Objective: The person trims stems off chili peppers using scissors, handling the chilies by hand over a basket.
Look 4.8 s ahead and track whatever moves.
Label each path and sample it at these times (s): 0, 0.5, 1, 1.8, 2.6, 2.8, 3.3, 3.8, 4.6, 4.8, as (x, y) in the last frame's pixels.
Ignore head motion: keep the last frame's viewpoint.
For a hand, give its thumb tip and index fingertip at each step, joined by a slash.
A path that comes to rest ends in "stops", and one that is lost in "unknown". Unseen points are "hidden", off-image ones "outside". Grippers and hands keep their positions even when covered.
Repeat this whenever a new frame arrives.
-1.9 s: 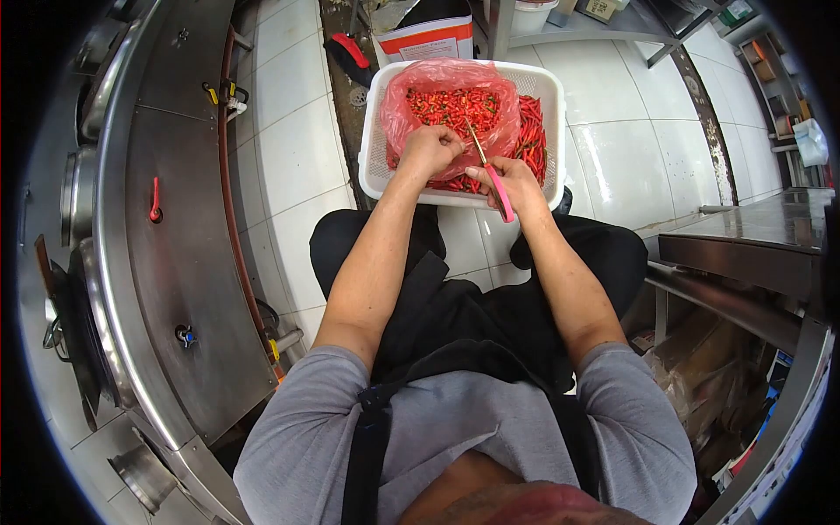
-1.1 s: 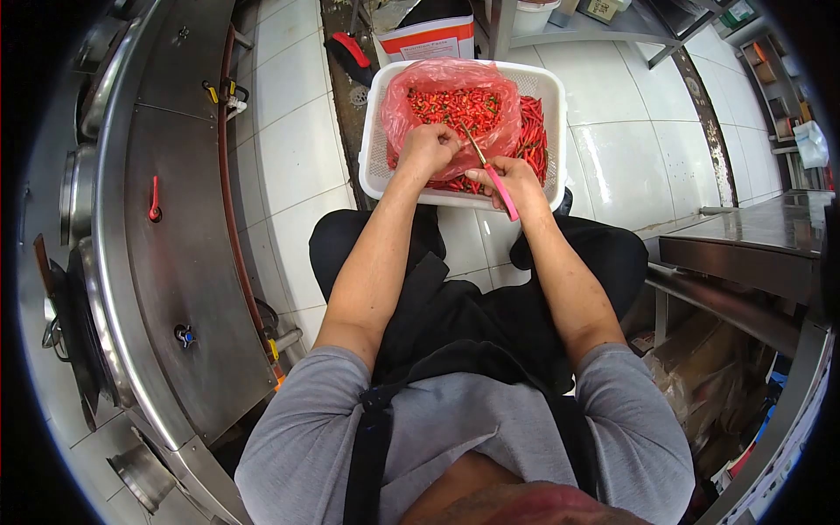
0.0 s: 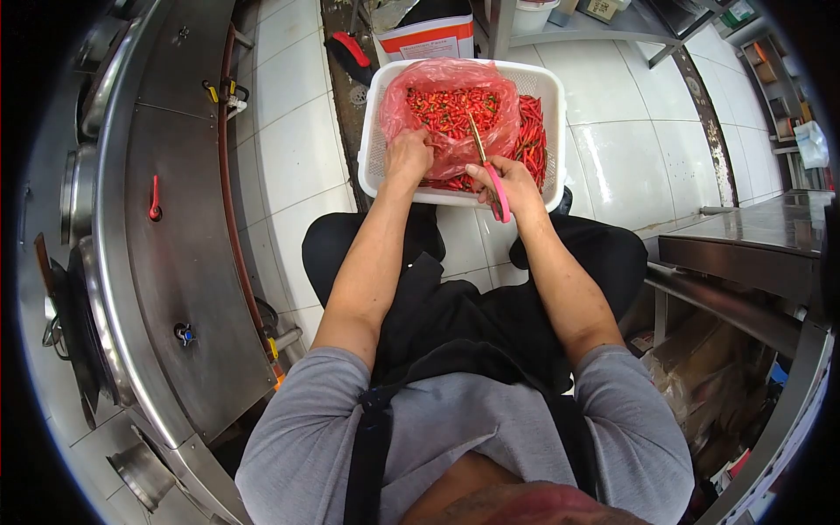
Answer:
pink-handled scissors: (488, 167) (487, 167) (490, 166) (495, 184) (512, 169) (506, 157) (489, 159) (488, 154) (488, 160) (485, 161)
small bunch of red chilies: hidden hidden hidden (443, 138) (454, 129) (458, 126) (466, 119) (464, 130) (458, 127) (448, 130)
left hand: (426, 142)/(426, 137) (432, 146)/(424, 131) (422, 133)/(419, 130) (439, 123)/(439, 119) (439, 88)/(435, 101) (441, 93)/(441, 103) (460, 110)/(456, 117) (462, 123)/(454, 131) (455, 125)/(449, 132) (444, 119)/(441, 127)
right hand: (467, 166)/(475, 172) (465, 168)/(474, 173) (472, 162)/(475, 167) (477, 182)/(487, 186) (490, 153)/(506, 136) (483, 148)/(491, 141) (467, 159)/(475, 158) (467, 146)/(474, 158) (467, 158)/(478, 169) (464, 161)/(477, 172)

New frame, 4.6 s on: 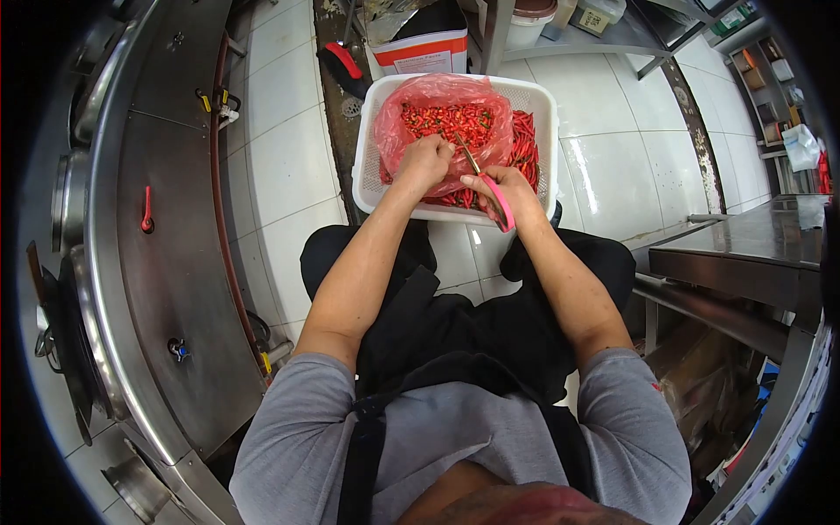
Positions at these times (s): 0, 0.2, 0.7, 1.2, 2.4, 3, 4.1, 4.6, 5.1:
pink-handled scissors: (483, 179) (480, 180) (481, 179) (594, 152) (484, 174) (473, 175) (495, 174) (592, 156) (543, 161)
small bunch of red chilies: hidden hidden hidden hidden (460, 162) (448, 155) (445, 139) hidden hidden
left hand: (451, 143)/(444, 150) (439, 138)/(436, 144) (449, 145)/(443, 150) (484, 145)/(482, 145) (456, 156)/(449, 155) (445, 149)/(439, 147) (443, 137)/(434, 142) (510, 186)/(508, 183) (484, 149)/(476, 142)
right hand: (463, 177)/(473, 187) (460, 180)/(472, 190) (462, 180)/(478, 193) (582, 136)/(576, 138) (462, 181)/(474, 169) (452, 182)/(464, 180) (475, 172)/(487, 177) (581, 139)/(573, 141) (524, 157)/(524, 144)

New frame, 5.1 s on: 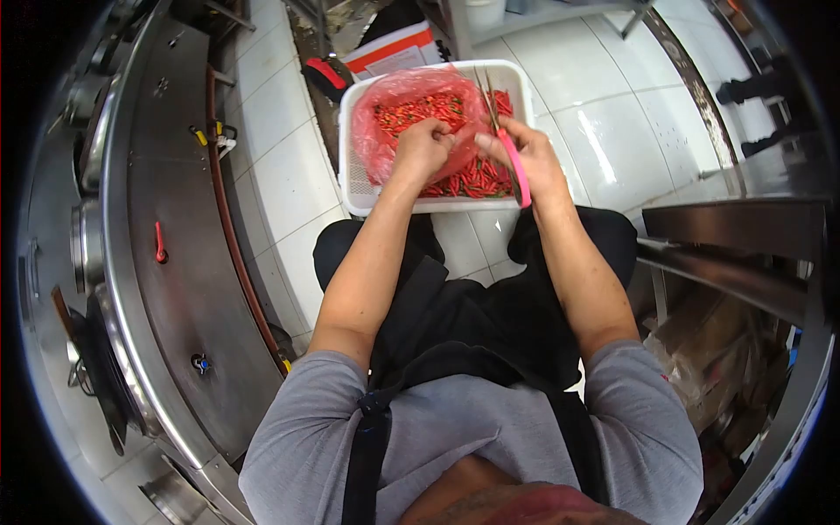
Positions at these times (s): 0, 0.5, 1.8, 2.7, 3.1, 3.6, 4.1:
pink-handled scissors: (503, 135) (453, 153) (454, 165) (557, 109) (549, 116) (524, 125) (490, 136)
small bunch of red chilies: (457, 135) (427, 144) (429, 147) hidden hidden hidden hidden
left hand: (453, 135)/(445, 129) (425, 144)/(419, 138) (425, 141)/(419, 139) (473, 136)/(476, 124) (497, 158)/(502, 151) (473, 176)/(472, 168) (461, 166)/(454, 159)
right hand: (479, 135)/(482, 122) (429, 161)/(446, 151) (431, 173)/(449, 176) (534, 98)/(535, 97) (528, 108)/(528, 108) (498, 123)/(506, 119) (467, 138)/(481, 135)

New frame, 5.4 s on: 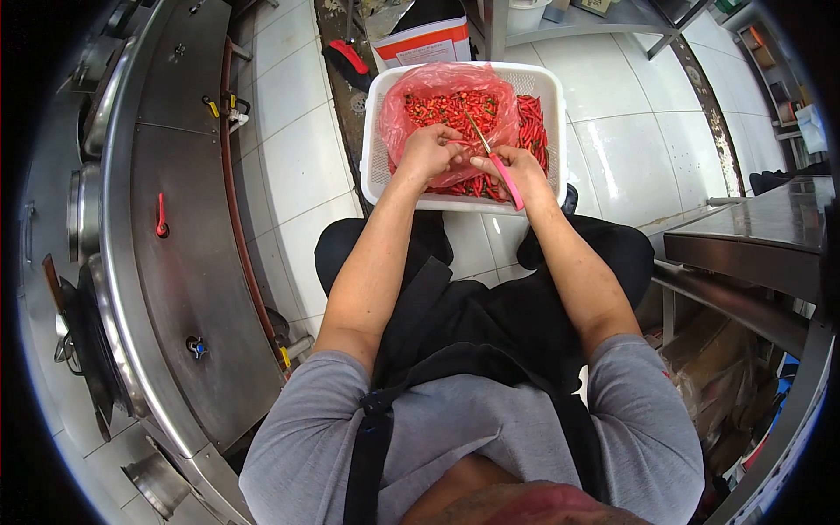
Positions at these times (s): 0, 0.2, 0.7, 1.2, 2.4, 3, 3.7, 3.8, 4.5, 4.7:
pink-handled scissors: (493, 157) (489, 159) (490, 159) (488, 160) (509, 151) (553, 137) (482, 169) (483, 163) stops
small bunch of red chilies: (465, 144) (448, 132) (457, 136) (462, 138) hidden hidden hidden hidden hidden hidden
left hand: (463, 141)/(460, 136) (450, 128)/(445, 126) (455, 138)/(453, 131) (461, 138)/(456, 134) (442, 123)/(443, 113) (516, 192)/(506, 184) (461, 147)/(452, 143) (461, 152)/(452, 148) (458, 142)/(455, 139) (461, 144)/(458, 141)
right hand: (473, 160)/(485, 166) (467, 164)/(478, 166) (469, 163)/(480, 169) (467, 162)/(477, 167) (486, 150)/(498, 162) (533, 129)/(537, 133) (462, 182)/(476, 161) (462, 173)/(477, 158) (464, 164)/(476, 170) (470, 162)/(484, 172)

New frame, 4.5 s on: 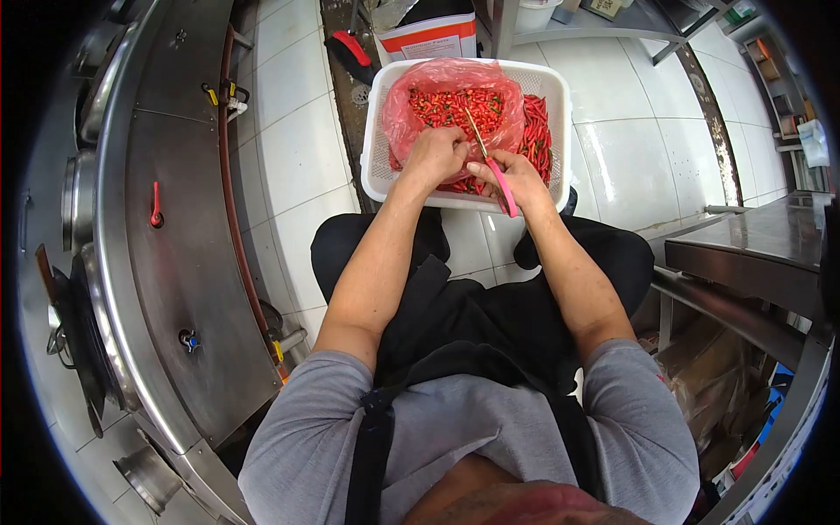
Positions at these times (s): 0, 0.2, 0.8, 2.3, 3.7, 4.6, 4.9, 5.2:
pink-handled scissors: (490, 160) (493, 160) (488, 161) (576, 151) (495, 164) stops
left hand: (463, 139)/(460, 136) (466, 142)/(462, 138) (465, 140)/(462, 137) (510, 197)/(503, 190) (464, 144)/(458, 142) (451, 137)/(446, 135) (463, 144)/(458, 141) (453, 132)/(449, 135)
right hand: (469, 162)/(480, 168) (475, 161)/(488, 171) (469, 164)/(480, 173) (558, 152)/(575, 131) (475, 164)/(484, 170) (469, 170)/(483, 179) (469, 172)/(478, 174) (476, 170)/(490, 177)

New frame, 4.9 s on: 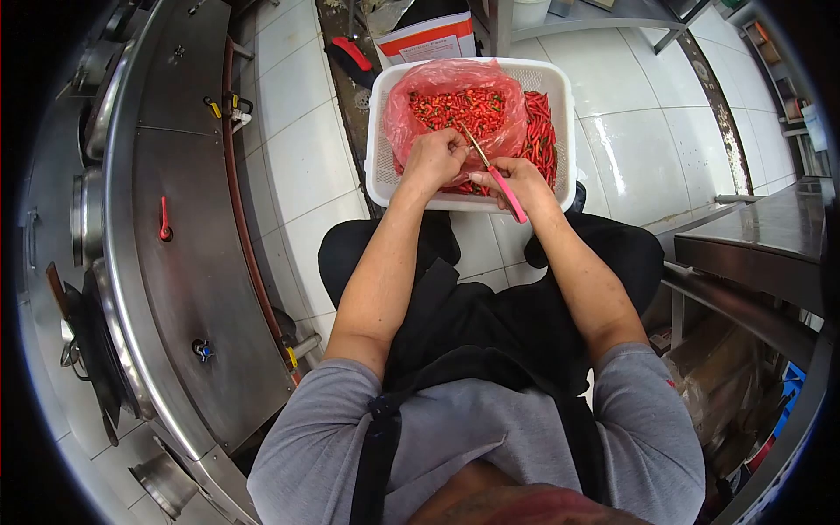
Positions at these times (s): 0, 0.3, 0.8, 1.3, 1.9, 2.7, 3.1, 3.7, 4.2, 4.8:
pink-handled scissors: (492, 169) (495, 166) (586, 135) (569, 138) (503, 164) (496, 164) (497, 169) (491, 170) (595, 137) (563, 146)
small bunch of red chilies: hidden hidden hidden (522, 165) (478, 142) (475, 146) (459, 143) (457, 142) hidden hidden
small bunch of red chilies: hidden hidden hidden hidden hidden hidden hidden hidden (526, 172) (512, 149)
left hand: (465, 146)/(459, 143) (454, 135)/(450, 137) (513, 184)/(506, 178) (527, 174)/(520, 170) (475, 140)/(472, 134) (471, 144)/(467, 142) (456, 140)/(452, 137) (456, 137)/(450, 139) (524, 169)/(521, 165) (511, 156)/(504, 155)
right hand: (471, 175)/(481, 176) (478, 171)/(493, 178) (569, 119)/(564, 120) (546, 131)/(550, 128) (480, 169)/(491, 157) (474, 172)/(490, 169) (475, 172)/(492, 181) (474, 177)/(490, 179) (575, 125)/(575, 120) (544, 136)/(541, 130)

